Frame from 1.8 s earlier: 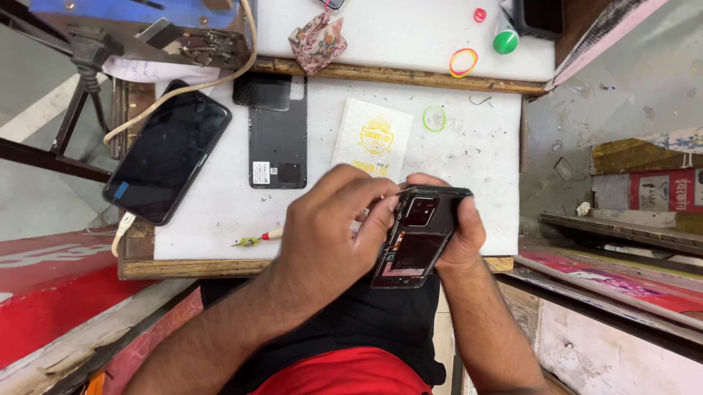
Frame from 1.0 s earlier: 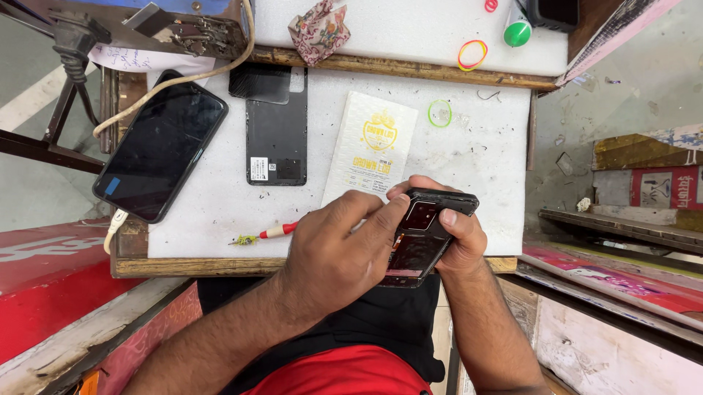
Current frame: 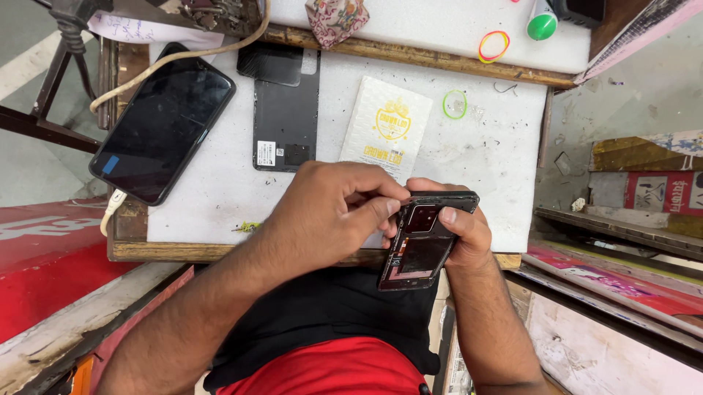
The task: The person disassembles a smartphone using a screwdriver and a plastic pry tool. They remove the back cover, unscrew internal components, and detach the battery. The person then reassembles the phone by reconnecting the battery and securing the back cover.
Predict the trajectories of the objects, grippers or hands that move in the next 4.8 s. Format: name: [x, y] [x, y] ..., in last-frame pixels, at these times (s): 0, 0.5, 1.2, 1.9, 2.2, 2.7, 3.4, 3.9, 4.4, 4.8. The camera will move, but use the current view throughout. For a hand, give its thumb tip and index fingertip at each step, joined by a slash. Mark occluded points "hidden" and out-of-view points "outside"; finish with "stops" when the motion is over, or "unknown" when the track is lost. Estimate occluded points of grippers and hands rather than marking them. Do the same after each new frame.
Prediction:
opened black smartphone: [424, 239] [425, 240] [426, 241] [431, 242] [440, 248] [489, 235] [487, 238] [498, 240] [462, 236] [447, 221]
square camera lens cover: [422, 218] [422, 216] [428, 211] [427, 205] [436, 210] [481, 206] [483, 221] [483, 220] [483, 220] [451, 207]
black motherboard cover plate: [440, 221] [441, 217] [444, 213] [445, 211] [455, 216] [500, 222] [508, 233] [516, 234] [498, 229] [464, 214]
thin metal pry tool: [403, 202] [406, 198] [409, 196] [252, 89] [160, 13] hidden hidden hidden hidden hidden
black battery cover film: [422, 256] [423, 256] [426, 256] [430, 259] [439, 263] [459, 252] hidden hidden [444, 248] hidden
left hand: [394, 203]/[404, 200] [393, 200]/[400, 199] [394, 200]/[397, 201] [247, 89]/[229, 92] [147, 16]/[122, 6] [471, 256]/[498, 192] [510, 249]/[509, 214] [503, 247]/[513, 208] [400, 243]/[395, 228] [215, 154]/[200, 137]
right hand: [449, 217]/[411, 182] [448, 209]/[413, 179] [451, 205]/[416, 176] [497, 193]/[424, 159] [514, 194]/[432, 160] [558, 245]/[517, 159] [538, 256]/[512, 173] [536, 260]/[509, 173] [518, 245]/[508, 194] [496, 211]/[481, 188]

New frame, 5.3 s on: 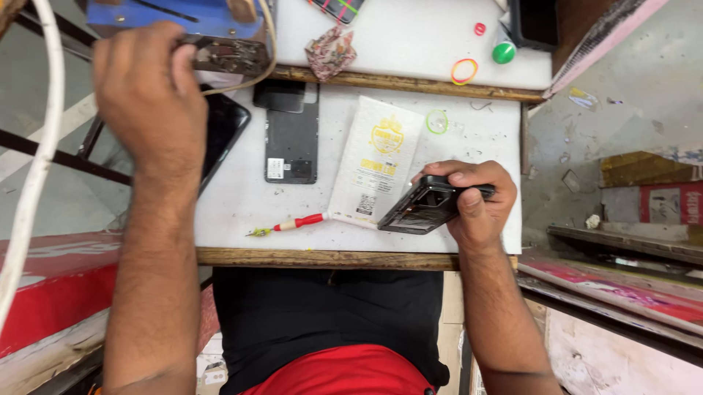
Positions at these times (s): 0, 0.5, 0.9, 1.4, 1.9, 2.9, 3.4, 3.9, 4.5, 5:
opened black smartphone: [428, 205] [430, 207] [443, 209] [453, 213] [438, 211] [428, 201] [425, 177] [431, 175] [382, 187] [375, 191]
red and white screwdriver: [291, 224] [291, 224] [291, 224] [291, 224] [291, 224] [291, 224] [291, 224] [291, 224] [305, 216] [332, 131]
square camera lens cover: [433, 197] [437, 202] [433, 207] [442, 213] [437, 208] [434, 207] [421, 207] [316, 164] [262, 146] [262, 146]
black motherboard cover plate: hidden hidden hidden hidden hidden hidden hidden [457, 141] [390, 150] [379, 153]
thin metal pry tool: hidden [386, 167] [417, 202] [428, 207] [421, 208] hidden hidden hidden hidden hidden
black battery cover film: hidden hidden hidden hidden hidden hidden hidden [425, 188] [383, 196] [374, 198]
left hand: [188, 52]/[177, 39] [360, 178]/[375, 166] [412, 206]/[419, 188] [416, 209]/[414, 205] [411, 209]/[407, 204] [322, 157]/[313, 153] [399, 209]/[410, 195] [305, 161]/[308, 155] [303, 231]/[298, 205] [341, 142]/[321, 92]
right hand: [471, 199]/[457, 183] [470, 204]/[463, 179] [472, 211]/[466, 181] [414, 219]/[468, 208] [410, 210]/[451, 203] [405, 201]/[449, 199] [415, 187]/[491, 135] [442, 172]/[464, 126] [407, 177]/[414, 136] [389, 181]/[388, 157]

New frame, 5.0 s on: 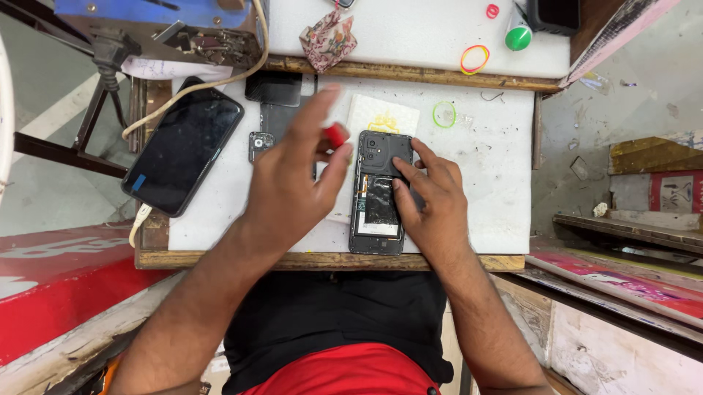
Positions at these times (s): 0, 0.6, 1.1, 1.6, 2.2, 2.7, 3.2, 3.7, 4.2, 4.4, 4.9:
red and white screwdriver: [335, 136] [355, 109] hidden hidden hidden [372, 127] [348, 116] [342, 117] [343, 116] [342, 118] [270, 113]
left hand: [345, 149]/[323, 96] [369, 115]/[357, 76] [390, 128]/[390, 90] [388, 129]/[387, 91] [377, 125]/[388, 84] [387, 129]/[385, 88] [363, 126]/[356, 66] [357, 129]/[345, 64] [358, 127]/[347, 69] [358, 128]/[346, 73] [284, 119]/[258, 72]
right hand: [396, 186]/[396, 160] [400, 182]/[395, 164] [397, 186]/[392, 169] [396, 189]/[390, 172] [395, 187]/[389, 169] [398, 191]/[394, 175] stops

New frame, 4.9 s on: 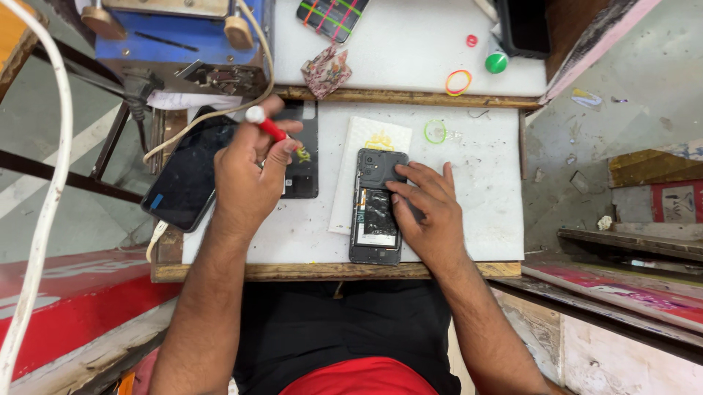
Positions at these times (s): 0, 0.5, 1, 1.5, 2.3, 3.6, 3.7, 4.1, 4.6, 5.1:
red and white screwdriver: [277, 133] [264, 127] [369, 131] [385, 145] hidden hidden hidden hidden hidden [381, 149]
left hand: [289, 138]/[267, 98] [272, 131]/[272, 122] [384, 141]/[381, 86] [391, 153]/[403, 108] [388, 150]/[400, 128] [387, 142]/[402, 118] [386, 149]/[387, 123] [385, 148]/[400, 119] [387, 156]/[387, 126] [391, 160]/[385, 123]

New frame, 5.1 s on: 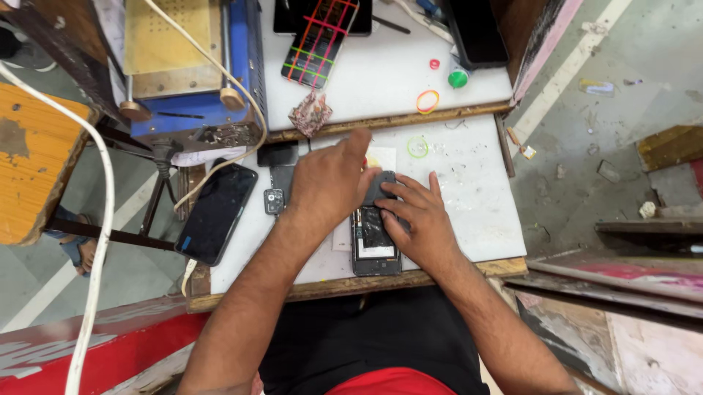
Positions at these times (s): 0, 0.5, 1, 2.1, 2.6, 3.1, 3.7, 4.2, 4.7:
opened black smartphone: [376, 224] [376, 224] [376, 224] [364, 217] [362, 217] [367, 216] [375, 207] [383, 208] [378, 211]
red and white screwdriver: [364, 166] [280, 160] [271, 150] [329, 167] [326, 168] [306, 158] [353, 220] [361, 215] [286, 239]
black motherboard cover plate: [380, 188] [380, 188] [380, 188] [356, 183] [365, 169] [377, 153] [390, 145] [424, 131] [379, 180]
black battery cover film: [376, 228] [376, 228] [376, 228] [376, 228] [376, 228] [376, 228] [378, 214] [384, 213] [378, 216]
left hand: [375, 173]/[363, 143] [292, 160]/[245, 122] [270, 150]/[269, 138] [304, 181]/[304, 168] [303, 184]/[304, 169] [302, 162]/[294, 151] [357, 230]/[341, 208] [354, 232]/[347, 210] [286, 248]/[281, 225]
right hand: [387, 218]/[378, 206] [388, 211]/[380, 197] [424, 186]/[417, 169] [367, 202]/[350, 176] [375, 167]/[366, 154] [385, 155]/[380, 135] [400, 150]/[396, 127] [438, 127]/[439, 111] [396, 177]/[398, 163]

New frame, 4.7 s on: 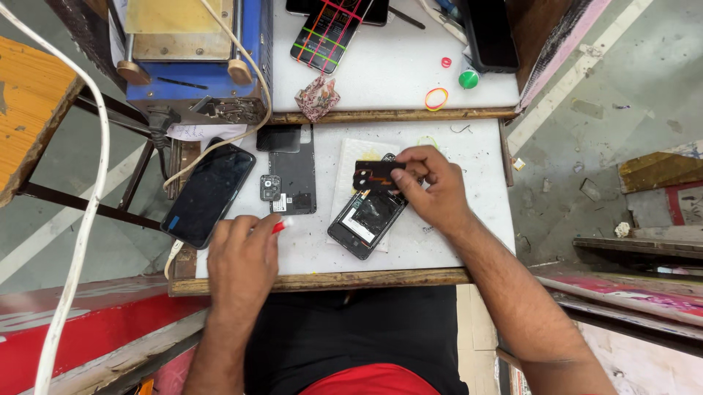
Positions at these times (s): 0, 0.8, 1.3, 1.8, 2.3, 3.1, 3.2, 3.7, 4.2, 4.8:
opened black smartphone: [371, 211] [371, 211] [371, 200] [372, 195] [373, 197] [372, 205] stops
red and white screwdriver: [276, 228] [255, 262] [255, 262] [255, 262] [255, 262] hidden hidden hidden hidden hidden
black motherboard cover plate: [378, 176] [283, 164] stops
black battery cover film: [373, 213] [373, 213] [373, 213] [377, 205] [379, 209] [392, 160] [388, 161] stops
left hand: [279, 236]/[276, 213] [335, 217]/[316, 188] [373, 231]/[354, 201] [357, 199]/[364, 179] [363, 205]/[363, 195] [380, 145]/[375, 135] [363, 138]/[360, 130] [339, 183]/[364, 167] [337, 190]/[363, 167] [355, 191]/[362, 173]
right hand: [399, 174]/[402, 160] [421, 154]/[421, 139] [383, 187]/[374, 145] [398, 164]/[381, 139] [403, 169]/[382, 146] [388, 175]/[399, 163] [391, 167]/[403, 163] [391, 152]/[398, 147] [390, 150]/[396, 145] [391, 156]/[398, 150]

